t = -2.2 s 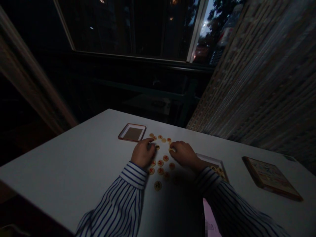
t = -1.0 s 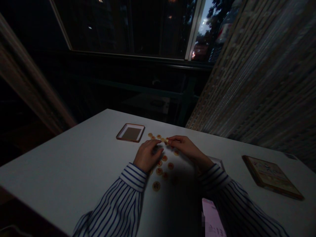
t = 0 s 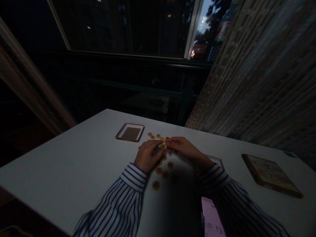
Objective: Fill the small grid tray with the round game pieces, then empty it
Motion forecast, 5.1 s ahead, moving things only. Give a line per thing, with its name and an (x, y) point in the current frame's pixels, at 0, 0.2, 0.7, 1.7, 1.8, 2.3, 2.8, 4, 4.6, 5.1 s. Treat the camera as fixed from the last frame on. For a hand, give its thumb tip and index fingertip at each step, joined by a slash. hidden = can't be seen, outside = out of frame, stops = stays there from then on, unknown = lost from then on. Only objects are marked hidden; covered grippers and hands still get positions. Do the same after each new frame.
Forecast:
round wooden piece with black character: (164, 145) (164, 145) (162, 144) (166, 148) (166, 148) (169, 148) (194, 137) (205, 141) (207, 140) (208, 140)
left hand: (164, 149)/(164, 143) (164, 149)/(164, 143) (163, 149)/(162, 143) (167, 153)/(166, 145) (167, 153)/(166, 145) (171, 152)/(167, 144) (198, 141)/(193, 133) (210, 145)/(206, 140) (210, 142)/(207, 136) (209, 138)/(207, 136)
right hand: (166, 144)/(163, 145) (166, 143)/(163, 145) (171, 136)/(168, 138) (193, 149)/(188, 147) (194, 150)/(189, 147) (200, 149)/(194, 147) (209, 144)/(202, 142) (210, 141)/(204, 140) (211, 142)/(206, 140) (213, 145)/(206, 136)

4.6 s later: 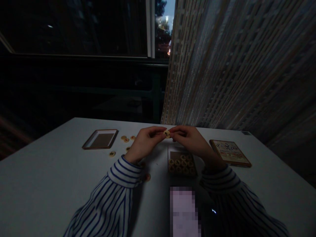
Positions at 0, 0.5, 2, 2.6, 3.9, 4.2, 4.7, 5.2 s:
round wooden piece with black character: (167, 133) (167, 133) (169, 137) (176, 143) (177, 153) stops
left hand: (168, 135)/(168, 129) (166, 131)/(167, 129) (167, 137)/(169, 135) (167, 141)/(168, 138) (166, 145)/(165, 141) stops
right hand: (171, 134)/(167, 134) (171, 137)/(166, 130) (170, 143)/(167, 135) (177, 146)/(175, 141) (179, 155)/(178, 155) stops

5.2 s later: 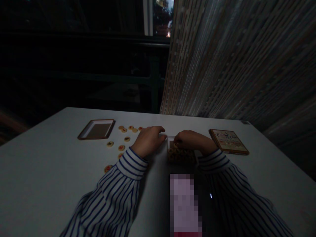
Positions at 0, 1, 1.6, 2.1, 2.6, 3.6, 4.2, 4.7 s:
left hand: (166, 135)/(165, 131) (167, 136)/(165, 132) (166, 136)/(165, 131) (164, 135)/(163, 130) (161, 127)/(162, 128) (139, 113)/(137, 113) (109, 136)/(111, 135) (112, 131)/(115, 130)
right hand: (180, 144)/(176, 145) (180, 144)/(175, 146) (181, 142)/(176, 142) (183, 137)/(182, 139) (181, 132)/(180, 133) (174, 127)/(174, 129) (166, 133)/(167, 135) (163, 136)/(160, 134)

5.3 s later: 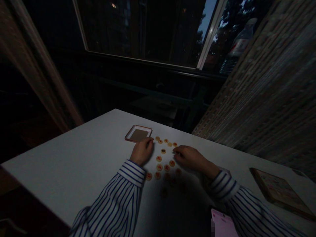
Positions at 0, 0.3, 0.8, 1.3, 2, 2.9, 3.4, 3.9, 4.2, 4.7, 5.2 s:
round wooden piece with black character: (163, 151) (163, 151) (164, 151) (168, 150) (187, 145) (209, 157) (222, 164) (224, 165) (219, 165) (212, 166) (211, 168)
left hand: (153, 142)/(155, 139) (152, 139)/(153, 138) (152, 140)/(153, 138) (152, 140)/(153, 137) (153, 141)/(154, 138) (185, 159)/(184, 153) (203, 167)/(201, 162) (207, 165)/(207, 161) (205, 167)/(206, 163) (208, 169)/(207, 164) (209, 168)/(208, 165)
right hand: (176, 156)/(173, 153) (167, 154)/(165, 150) (164, 153)/(164, 152) (169, 153)/(168, 150) (190, 150)/(186, 144) (213, 163)/(206, 154) (226, 167)/(218, 159) (228, 169)/(220, 160) (223, 169)/(214, 160) (217, 171)/(209, 163) (216, 172)/(211, 167)

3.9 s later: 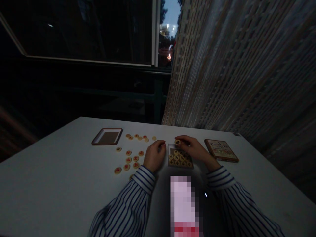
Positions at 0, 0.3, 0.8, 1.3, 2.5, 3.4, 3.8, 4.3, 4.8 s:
round wooden piece with black character: (177, 142) (175, 143) (170, 145) (168, 147) (172, 145) (172, 149) (172, 150) stops
right hand: (179, 144)/(175, 139) (177, 145)/(171, 141) (172, 148)/(167, 144) (172, 149)/(168, 146) (173, 148)/(169, 144) (171, 151)/(171, 150) stops

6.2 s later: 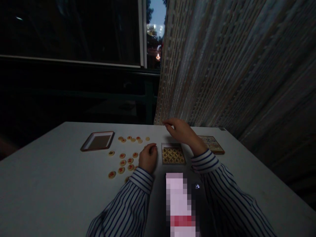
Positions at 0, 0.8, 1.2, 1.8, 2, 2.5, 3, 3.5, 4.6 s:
round wooden piece with red character: (148, 138) (148, 138) (148, 138) (147, 139) (145, 135) (144, 131) (142, 130) (141, 129) (149, 141)
left hand: (155, 148)/(156, 144) (139, 129)/(139, 127) (136, 136)/(137, 132) (135, 137)/(136, 132) (135, 136)/(137, 132) (138, 134)/(140, 130) (142, 132)/(143, 128) (140, 130)/(142, 129) (141, 140)/(142, 141)
right hand: (167, 125)/(162, 123) (158, 128)/(155, 126) (150, 137)/(148, 134) (146, 139)/(148, 141) (145, 135)/(145, 138) (144, 130)/(142, 132) (143, 129)/(141, 129) (144, 129)/(141, 128) (149, 141)/(150, 141)

